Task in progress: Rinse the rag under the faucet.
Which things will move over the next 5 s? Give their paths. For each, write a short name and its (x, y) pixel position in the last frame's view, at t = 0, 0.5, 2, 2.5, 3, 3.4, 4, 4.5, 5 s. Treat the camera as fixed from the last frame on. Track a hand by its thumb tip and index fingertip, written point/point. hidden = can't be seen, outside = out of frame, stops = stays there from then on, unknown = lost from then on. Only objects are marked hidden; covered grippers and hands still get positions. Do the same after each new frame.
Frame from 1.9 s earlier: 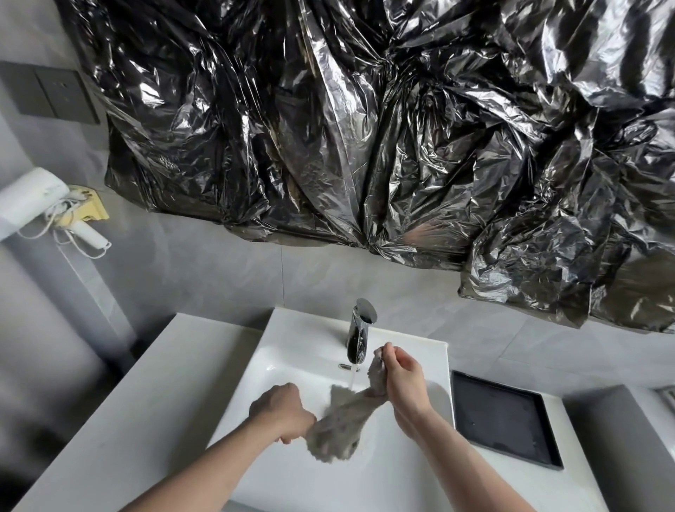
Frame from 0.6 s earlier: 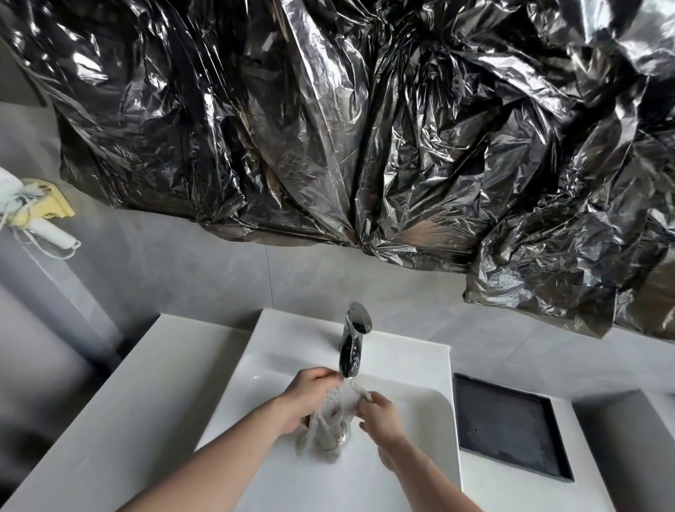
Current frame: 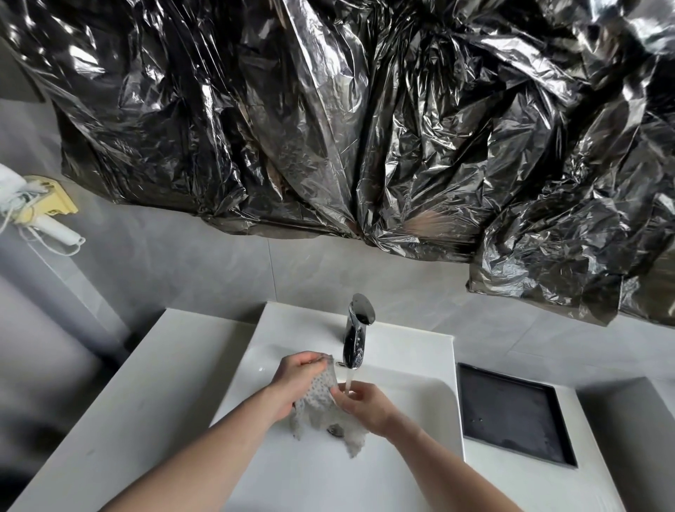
gray cloth rag: (323, 405) (345, 395) (334, 397) (323, 389) (331, 402) (352, 400) (343, 391) (334, 393) (349, 393)
left hand: (327, 361)/(328, 359) (327, 398)/(327, 368) (318, 388)/(308, 350) (286, 374)/(289, 353) (331, 400)/(321, 383) (346, 376)/(339, 395) (333, 386)/(338, 376) (305, 381)/(305, 382) (345, 379)/(335, 388)
right hand: (330, 387)/(331, 398) (364, 365)/(357, 386) (347, 374)/(343, 382) (360, 382)/(360, 386) (335, 374)/(323, 383) (371, 390)/(372, 383) (353, 393)/(350, 394) (349, 378)/(352, 391) (359, 375)/(357, 388)

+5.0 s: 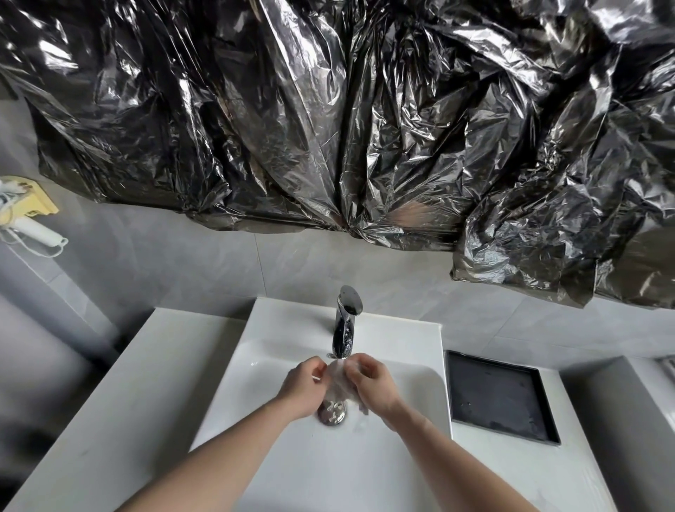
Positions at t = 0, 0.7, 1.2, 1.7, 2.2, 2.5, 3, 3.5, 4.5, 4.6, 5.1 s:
gray cloth rag: (340, 383) (330, 370) (332, 379) (341, 379) (343, 380) (344, 376) (342, 375) (371, 398) (347, 394) (337, 395) (333, 387)
left hand: (335, 369)/(326, 379) (318, 363)/(322, 366) (327, 364)/(315, 379) (338, 367)/(340, 374) (305, 353)/(322, 339) (325, 343)/(350, 308) (324, 342)/(357, 304) (328, 396)/(366, 364) (326, 406)/(341, 371) (312, 384)/(328, 369) (319, 409)/(313, 410)
right hand: (348, 365)/(347, 378) (333, 392)/(329, 393) (327, 389)/(336, 388) (333, 387)/(342, 401) (337, 375)/(344, 400) (341, 380)/(344, 396) (336, 380)/(341, 395) (363, 430)/(365, 413) (335, 438)/(344, 430) (339, 426)/(343, 421) (348, 391)/(337, 396)

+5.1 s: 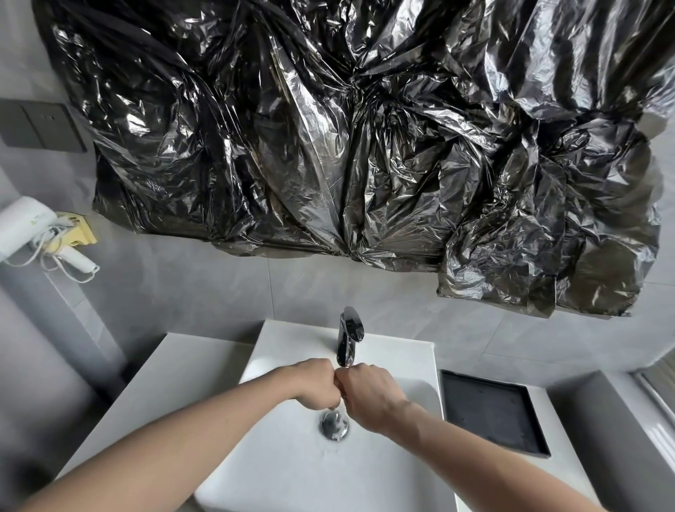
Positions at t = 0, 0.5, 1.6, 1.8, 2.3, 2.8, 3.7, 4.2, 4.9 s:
gray cloth rag: (340, 385) (363, 380) (347, 381) (349, 365) (349, 383) (345, 388) (346, 400) (348, 401) (348, 414)
left hand: (328, 404)/(322, 406) (333, 398)/(366, 361) (335, 394)/(338, 384) (338, 379)/(346, 345) (323, 398)/(337, 380) (329, 410)/(333, 408) (322, 387)/(334, 393) (335, 423)/(334, 414) (351, 427)/(345, 411)
right hand: (353, 389)/(344, 393) (349, 403)/(371, 389) (356, 380)/(351, 367) (348, 365)/(350, 351) (339, 419)/(357, 407) (370, 395)/(357, 405) (359, 414)/(357, 422) (363, 400)/(352, 403) (357, 426)/(364, 397)

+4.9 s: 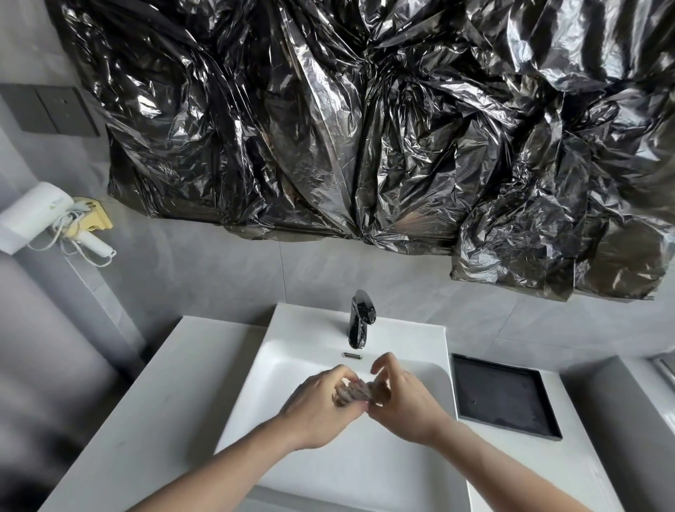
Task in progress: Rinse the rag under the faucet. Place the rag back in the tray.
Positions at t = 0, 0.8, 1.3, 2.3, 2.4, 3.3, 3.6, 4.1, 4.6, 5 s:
gray cloth rag: (361, 393) (366, 476) outside outside outside outside outside outside outside outside
left hand: (364, 405)/(357, 389) (321, 456)/(329, 463) (297, 468)/(295, 471) outside outside outside outside outside outside outside
right hand: (370, 404)/(376, 377) (383, 435)/(380, 463) outside outside outside outside outside outside outside outside

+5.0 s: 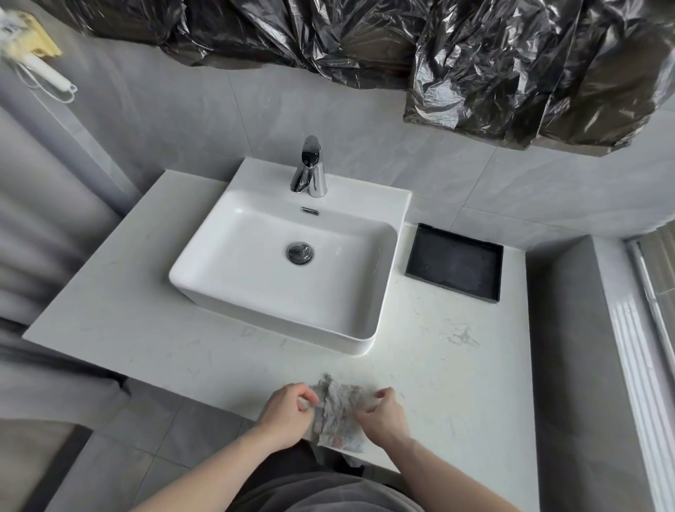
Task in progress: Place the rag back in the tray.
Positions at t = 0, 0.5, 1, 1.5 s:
gray cloth rag: (341, 414) (386, 383) (448, 290) (453, 258)
left hand: (305, 408)/(317, 405) (371, 357)/(378, 328) (442, 283)/(426, 282) (444, 246)/(438, 248)
right hand: (361, 413)/(374, 400) (395, 367)/(392, 361) (457, 299)/(466, 299) (479, 263)/(478, 258)

